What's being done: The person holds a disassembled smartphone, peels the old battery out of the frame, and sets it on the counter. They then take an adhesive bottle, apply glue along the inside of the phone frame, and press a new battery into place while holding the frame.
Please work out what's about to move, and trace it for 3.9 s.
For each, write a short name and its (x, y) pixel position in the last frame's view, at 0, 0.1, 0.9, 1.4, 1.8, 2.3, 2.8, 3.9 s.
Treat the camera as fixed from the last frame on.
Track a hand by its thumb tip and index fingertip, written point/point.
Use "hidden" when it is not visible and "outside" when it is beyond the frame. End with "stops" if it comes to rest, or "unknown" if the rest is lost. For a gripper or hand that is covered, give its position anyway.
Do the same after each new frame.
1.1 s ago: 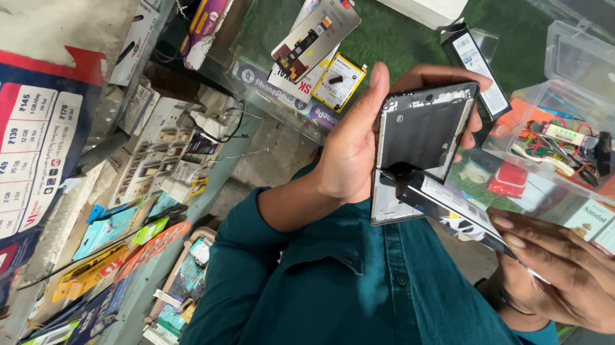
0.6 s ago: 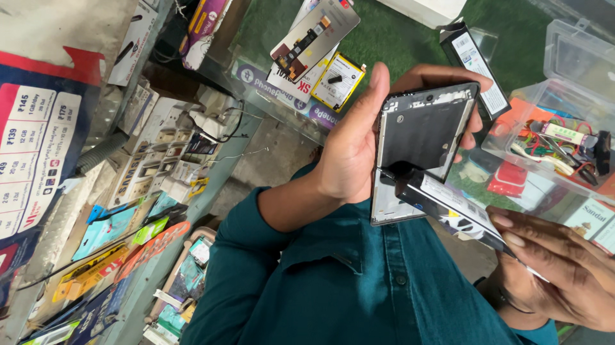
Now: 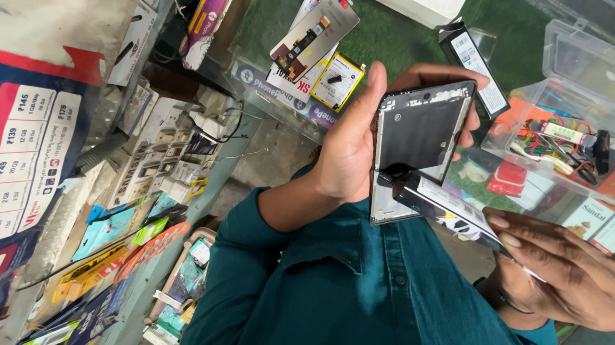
disassembled smartphone frame: (417, 149) (417, 149) (419, 140) (420, 137) (419, 135) (418, 134) (417, 131) (417, 124)
left hand: (369, 63)/(453, 98) (369, 63)/(454, 98) (371, 51)/(461, 84) (367, 49)/(458, 81) (366, 46)/(457, 77) (363, 46)/(456, 75) (362, 41)/(453, 75) (360, 31)/(451, 65)
right hand: (495, 268)/(500, 233) (495, 267)/(501, 234) (493, 261)/(508, 233) (499, 259)/(515, 235) (492, 254)/(510, 233) (492, 257)/(506, 232) (492, 252)/(510, 231) (491, 253)/(505, 232)

